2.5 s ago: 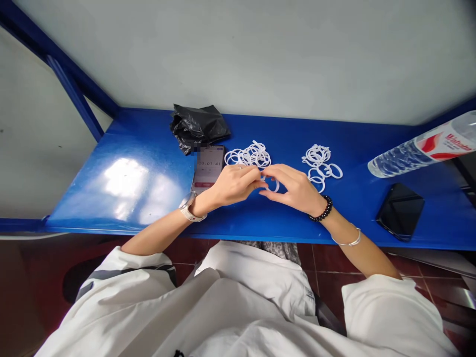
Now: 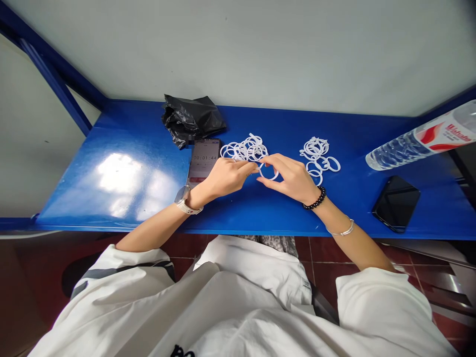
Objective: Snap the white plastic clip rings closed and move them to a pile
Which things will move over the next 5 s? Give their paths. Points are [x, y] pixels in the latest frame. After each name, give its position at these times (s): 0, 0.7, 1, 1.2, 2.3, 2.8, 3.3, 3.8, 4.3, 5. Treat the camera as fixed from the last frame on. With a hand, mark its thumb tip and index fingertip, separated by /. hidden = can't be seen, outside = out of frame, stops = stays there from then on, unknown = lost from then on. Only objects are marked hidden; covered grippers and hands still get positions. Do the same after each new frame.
white plastic clip ring: hidden hidden hidden [318, 147] [268, 169] [270, 169] [269, 170] [270, 171] [270, 170] [289, 151]
left hand: [256, 168]/[252, 171] [237, 149]/[233, 150] [237, 149]/[233, 149] [239, 149]/[233, 148] [258, 168]/[258, 160] [261, 170]/[257, 169] [258, 171]/[253, 176] [257, 171]/[252, 176] [258, 171]/[251, 177] [236, 145]/[237, 148]
right hand: [257, 177]/[256, 165] [306, 145]/[309, 149] [308, 148]/[310, 154] [308, 143]/[314, 147] [269, 176]/[276, 177] [264, 175]/[269, 169] [261, 175]/[256, 170] [260, 175]/[256, 170] [260, 175]/[257, 172] [281, 150]/[279, 146]

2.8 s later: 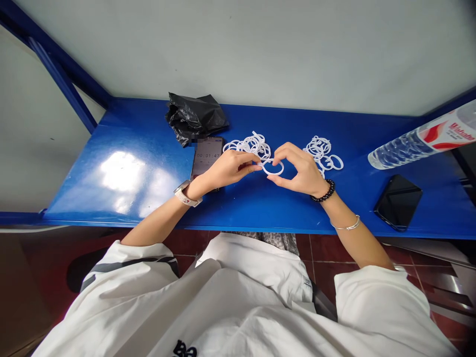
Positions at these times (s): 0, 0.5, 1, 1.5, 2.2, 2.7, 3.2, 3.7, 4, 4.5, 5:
white plastic clip ring: [273, 167] [272, 168] [273, 168] [273, 168] [291, 149] [276, 157] [274, 161] stops
white plastic clip ring: hidden hidden hidden hidden hidden hidden hidden hidden hidden [310, 150] [273, 153]
left hand: [264, 168]/[259, 167] [260, 168]/[255, 174] [260, 169]/[254, 174] [261, 169]/[253, 175] [239, 143]/[239, 146] [238, 143]/[237, 147] [238, 144]/[237, 147] [237, 144]/[236, 147] [237, 145]/[236, 148] [239, 147]/[236, 151] [256, 158]/[253, 155]
right hand: [267, 173]/[272, 167] [263, 173]/[259, 167] [263, 173]/[259, 168] [263, 172]/[260, 170] [284, 149]/[281, 144] [268, 162]/[266, 152] [265, 166]/[260, 153] [304, 136]/[303, 132] [303, 143]/[309, 149] [306, 152]/[310, 157] [276, 162]/[275, 163]

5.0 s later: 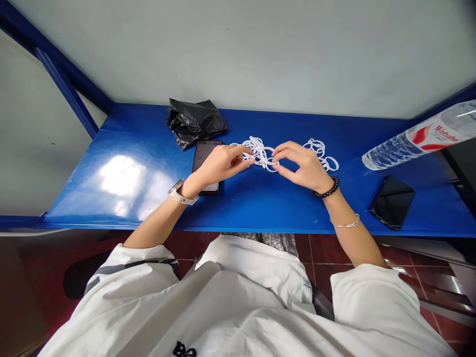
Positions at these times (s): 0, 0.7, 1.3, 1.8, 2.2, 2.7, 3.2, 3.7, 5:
white plastic clip ring: [270, 156] [268, 166] [273, 164] [264, 168] [255, 177] [255, 177] [254, 168] [253, 167] [250, 172]
left hand: [254, 161]/[251, 158] [258, 166]/[255, 165] [262, 163]/[261, 160] [266, 163]/[263, 168] [267, 169]/[262, 176] [266, 168]/[263, 173] [268, 179]/[263, 167] [262, 176]/[263, 167] [260, 177]/[256, 175]
right hand: [273, 164]/[272, 165] [265, 173]/[268, 169] [270, 157]/[269, 161] [262, 169]/[264, 175] [268, 169]/[265, 173] [265, 170]/[264, 172] [264, 168]/[267, 169] [266, 170]/[266, 169] [261, 174]/[263, 175]

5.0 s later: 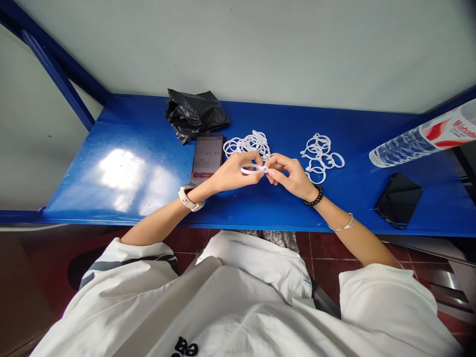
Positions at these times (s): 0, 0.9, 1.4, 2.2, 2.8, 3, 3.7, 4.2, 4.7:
left hand: [263, 174]/[258, 171] [261, 178]/[259, 175] [261, 177]/[259, 175] [262, 176]/[259, 172] [266, 175]/[264, 161] [266, 176]/[263, 163] [270, 183]/[263, 169] [264, 173]/[263, 161] [248, 154]/[248, 142]
right hand: [264, 171]/[266, 172] [261, 175]/[264, 183] [262, 175]/[266, 184] [265, 172]/[269, 181] [268, 164]/[265, 167] [269, 167]/[265, 169] [267, 171]/[268, 177] [266, 167]/[265, 168] [292, 146]/[288, 146]

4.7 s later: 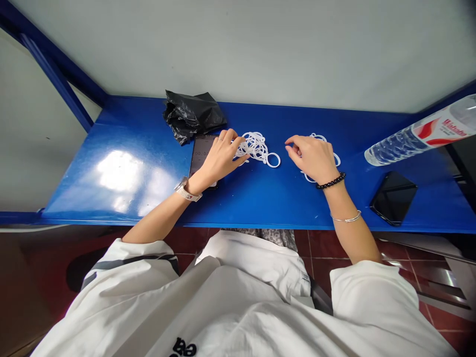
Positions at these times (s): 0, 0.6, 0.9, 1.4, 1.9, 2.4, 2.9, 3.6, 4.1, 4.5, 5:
white plastic clip ring: hidden hidden [302, 150] [270, 159] [259, 165] [254, 164] [251, 164] [254, 155] [250, 166] stops
left hand: [246, 154]/[245, 142] [246, 154]/[244, 139] [247, 157]/[248, 142] [268, 180]/[269, 152] [261, 173]/[265, 157] [258, 170]/[259, 161] [256, 168]/[257, 163] [265, 162]/[258, 153] [267, 173]/[247, 168] [261, 172]/[243, 170] [261, 174]/[242, 170]
right hand: [289, 146]/[285, 145] [300, 153]/[296, 152] [301, 150]/[294, 149] [266, 167]/[268, 160] [261, 167]/[265, 160] [262, 163]/[264, 159] [260, 165]/[259, 162] [265, 161]/[266, 160] [261, 168]/[261, 167] [261, 169]/[260, 178] [261, 170]/[263, 182]

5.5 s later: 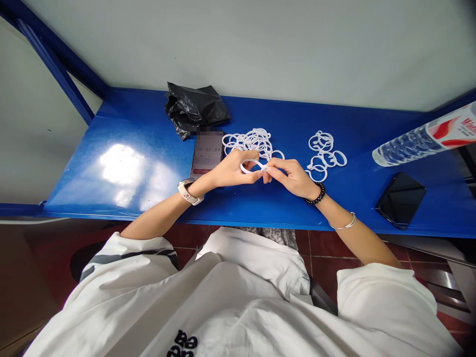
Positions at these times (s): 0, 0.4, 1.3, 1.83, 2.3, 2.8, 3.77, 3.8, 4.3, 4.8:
white plastic clip ring: [251, 167] [252, 165] [253, 160] [256, 156] [255, 158] [255, 158] hidden hidden hidden hidden
left hand: [265, 173]/[245, 169] [267, 169]/[246, 168] [263, 162]/[248, 168] [270, 159]/[257, 164] [269, 160]/[253, 166] [266, 159]/[253, 167] [258, 155]/[256, 141] [257, 153]/[255, 139] [250, 149]/[246, 133] [248, 147]/[246, 132]
right hand: [265, 168]/[266, 182] [265, 168]/[267, 182] [265, 161]/[263, 172] [268, 157]/[266, 167] [268, 157]/[266, 169] [268, 157]/[266, 170] [269, 156]/[262, 158] [269, 155]/[262, 157] [305, 134]/[304, 138] [313, 142]/[314, 144]

